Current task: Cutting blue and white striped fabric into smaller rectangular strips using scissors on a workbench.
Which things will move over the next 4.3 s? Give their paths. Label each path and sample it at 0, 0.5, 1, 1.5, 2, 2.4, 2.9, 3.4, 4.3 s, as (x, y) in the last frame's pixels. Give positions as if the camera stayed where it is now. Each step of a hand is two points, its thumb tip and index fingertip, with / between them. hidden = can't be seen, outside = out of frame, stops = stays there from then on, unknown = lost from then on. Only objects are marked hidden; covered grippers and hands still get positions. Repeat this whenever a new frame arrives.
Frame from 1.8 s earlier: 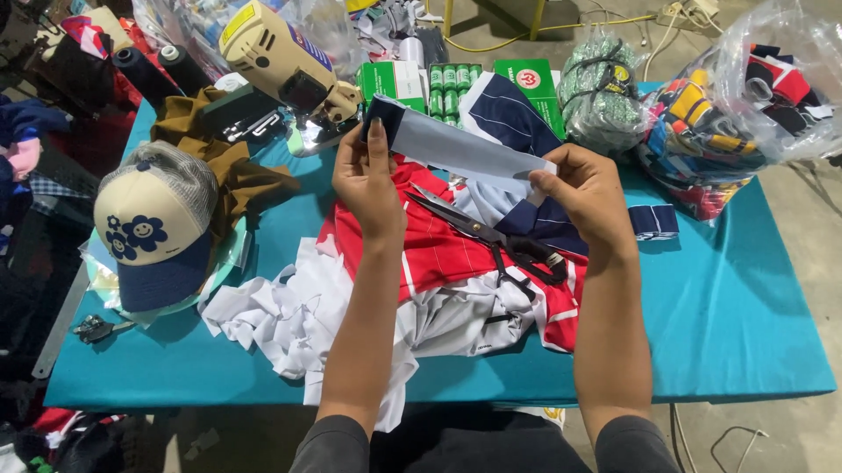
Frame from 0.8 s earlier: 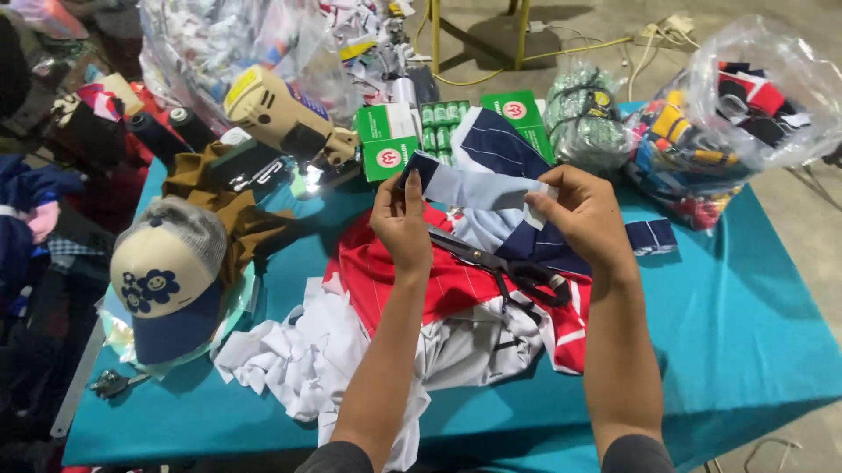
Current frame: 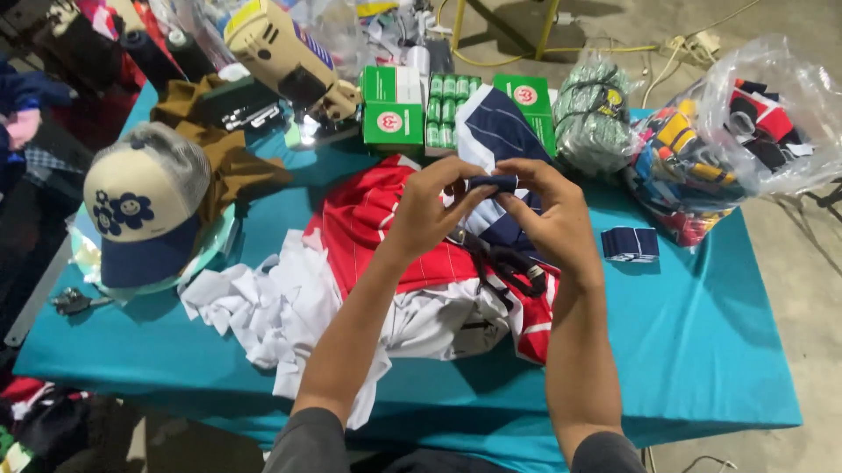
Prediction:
left hand: (490, 189)/(489, 178) (490, 199)/(489, 173) (470, 188)/(483, 169) (455, 167)/(478, 147) (474, 176)/(489, 172) (472, 180)/(488, 171) (466, 190)/(482, 172) (462, 168)/(483, 155) (472, 179)/(483, 173)
right hand: (497, 195)/(500, 163) (503, 192)/(497, 180) (509, 186)/(505, 172) (498, 184)/(503, 164) (503, 192)/(532, 119) (494, 191)/(508, 124) (492, 185)/(488, 169) (496, 181)/(498, 166) (496, 199)/(491, 169)

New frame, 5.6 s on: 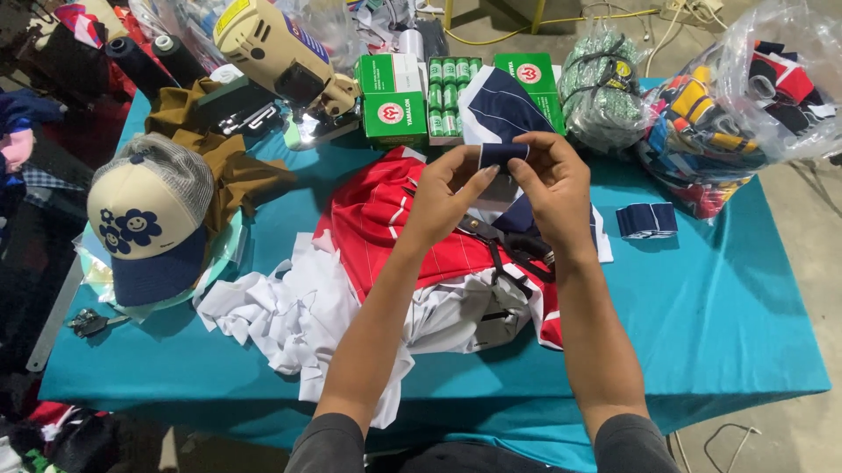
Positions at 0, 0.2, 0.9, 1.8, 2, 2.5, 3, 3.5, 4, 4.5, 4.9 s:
navy fabric strip: (504, 156) (495, 158) (497, 169) (484, 167) (483, 168) (486, 177) (489, 172) (489, 173) (482, 175) (582, 169) (681, 217)
left hand: (499, 173)/(500, 153) (484, 171)/(489, 148) (483, 163)/(488, 143) (473, 165)/(466, 138) (476, 167)/(466, 133) (486, 166)/(476, 130) (490, 200)/(499, 136) (498, 195)/(504, 143) (487, 171)/(481, 161) (485, 163)/(485, 149) (479, 166)/(483, 158)
right hand: (512, 159)/(516, 140) (507, 171)/(504, 149) (512, 166)/(505, 151) (504, 176)/(490, 173) (508, 158)/(504, 146) (498, 178)/(496, 165) (502, 176)/(502, 174) (494, 180)/(492, 176) (486, 183)/(483, 174) (590, 173)/(590, 166) (689, 212)/(683, 219)

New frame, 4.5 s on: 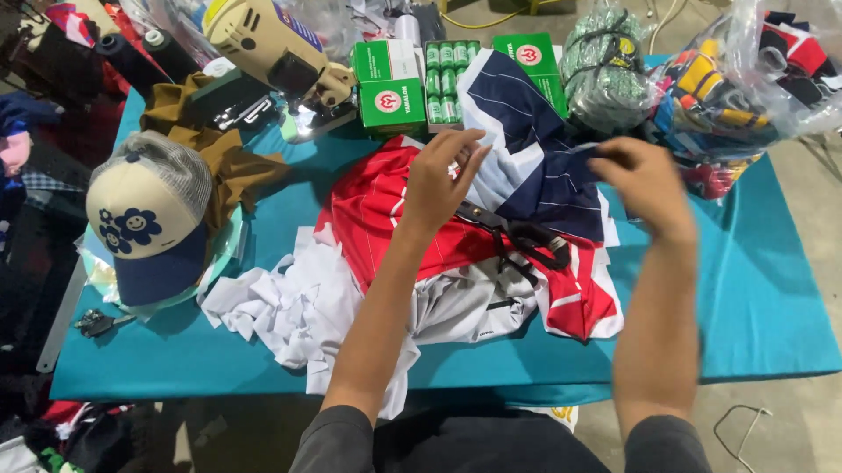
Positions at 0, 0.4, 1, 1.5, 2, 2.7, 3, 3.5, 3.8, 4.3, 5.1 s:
navy fabric strip: (587, 152) (689, 199) (676, 197) stops
large navy pinstriped fabric: (529, 154) (529, 154) (529, 154) (529, 154) (529, 154) (529, 154) (521, 141) (502, 148) (494, 137) (504, 138) (463, 159)
left hand: (486, 150)/(486, 135) (479, 153)/(483, 144) (477, 153)/(481, 146) (478, 155)/(481, 149) (479, 157)/(482, 150) (480, 165)/(482, 154) (483, 170)/(486, 157) (480, 165)/(472, 139) (414, 125)/(403, 114) (395, 132)/(359, 109) (447, 146)/(424, 120)
right hand: (595, 156)/(595, 149) (697, 193)/(691, 201) (682, 194)/(685, 194) (681, 197)/(684, 196) (674, 192)/(679, 189) (582, 167)/(586, 154) (519, 170)/(522, 157) (489, 185)/(495, 143) (580, 123)/(571, 120) (587, 172)/(582, 165) (512, 186)/(511, 172)

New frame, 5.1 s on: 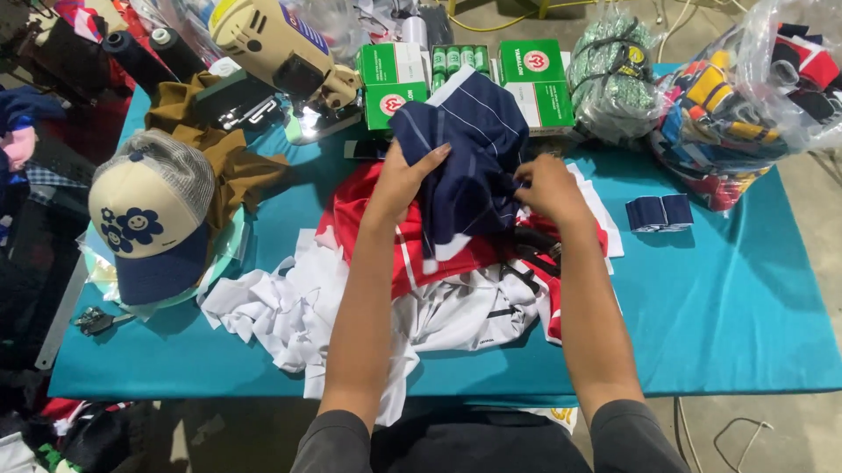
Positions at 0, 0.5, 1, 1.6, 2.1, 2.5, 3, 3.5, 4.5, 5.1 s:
large navy pinstriped fabric: (467, 164) (475, 167) (477, 202) (500, 188) (492, 206) (490, 210) (486, 206) (502, 205) (467, 128) (497, 125)
left hand: (450, 152)/(428, 124) (425, 197)/(414, 174) (438, 168)/(407, 140) (412, 184)/(414, 173) (431, 191)/(431, 179) (414, 172)/(420, 164) (412, 145)/(411, 127) (435, 197)/(439, 173) (415, 149)/(381, 153) (434, 172)/(408, 152)
right hand: (515, 192)/(515, 178) (564, 144)/(549, 126) (511, 193)/(517, 155) (596, 132)/(602, 119) (573, 160)/(570, 151) (554, 178)/(563, 157) (541, 205)/(558, 140) (591, 164)/(570, 157) (551, 155)/(576, 169) (633, 114)/(630, 116)

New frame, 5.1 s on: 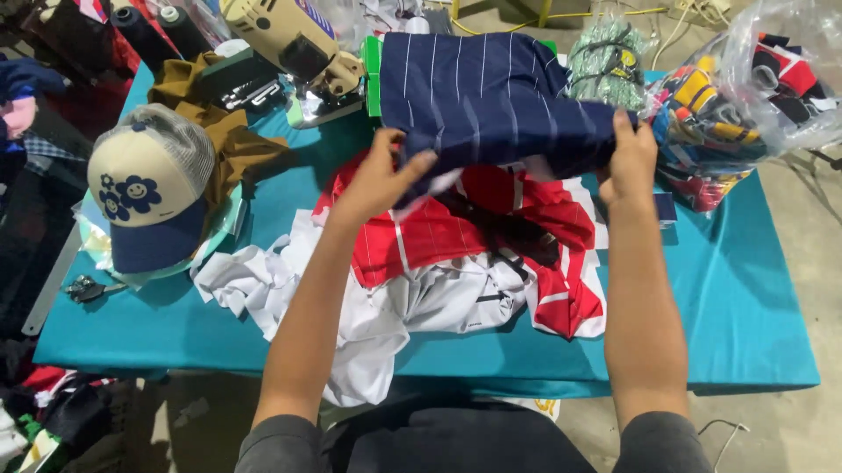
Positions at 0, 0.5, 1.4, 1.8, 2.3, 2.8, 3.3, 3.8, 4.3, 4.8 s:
large navy pinstriped fabric: (489, 112) (473, 125) (475, 123) (487, 113) (480, 117) (472, 116) stops
black-handled scissors: (489, 221) (489, 221) (489, 221) (489, 219) (481, 218) (500, 224) (494, 259) (519, 227) (507, 179) (509, 179)
left hand: (428, 155)/(403, 137) (433, 214)/(418, 205) (434, 203)/(423, 164) (449, 152)/(440, 100) (422, 152)/(404, 122) (413, 136)/(390, 93) (421, 140)/(384, 112) (435, 141)/(384, 115) (424, 132)/(393, 142) (460, 136)/(459, 144)
right hand: (619, 110)/(616, 113) (553, 178)/(561, 163) (527, 245)/(525, 215) (519, 253)/(523, 229) (502, 273)/(506, 234) (503, 238)/(502, 237) (524, 301)/(509, 293) (514, 304)/(503, 259) (495, 210)/(497, 213) (501, 210)/(497, 210)

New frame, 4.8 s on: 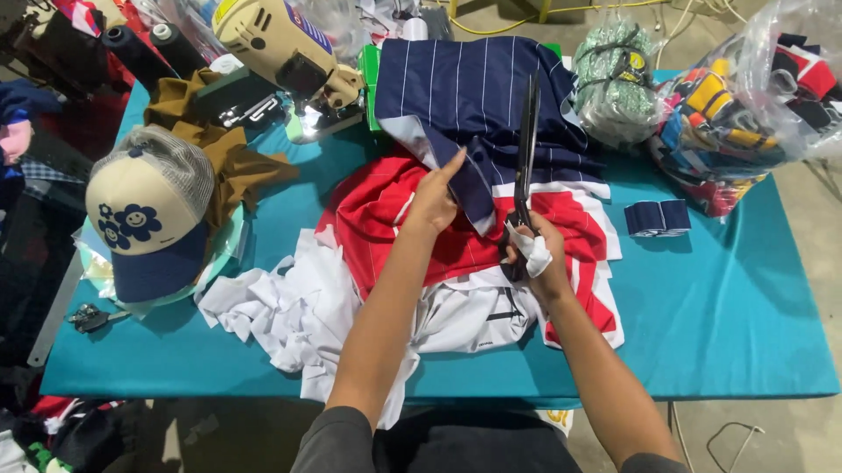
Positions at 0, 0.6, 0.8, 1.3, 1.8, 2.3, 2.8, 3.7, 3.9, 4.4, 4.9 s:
black-handled scissors: (521, 194) (520, 198) (520, 199) (524, 300) (498, 290) (494, 271) (483, 232) (473, 234) stops
left hand: (469, 147)/(467, 155) (434, 143)/(439, 146) (407, 151)/(404, 160) (428, 139)/(437, 133) (459, 162)/(454, 145) (465, 184)/(449, 158) (468, 155)/(456, 145) (437, 135)/(437, 154) (435, 141)/(440, 161) (428, 140)/(441, 152) (420, 138)/(433, 140)
right hand: (512, 225)/(508, 223) (512, 224)/(507, 225) (512, 228)/(510, 229) (573, 355)/(516, 334) (520, 356)/(496, 311) (496, 337)/(482, 312) (483, 300)/(467, 275) (488, 289)/(473, 270) (487, 288)/(472, 270) (488, 281)/(474, 269) (489, 293)/(472, 273)

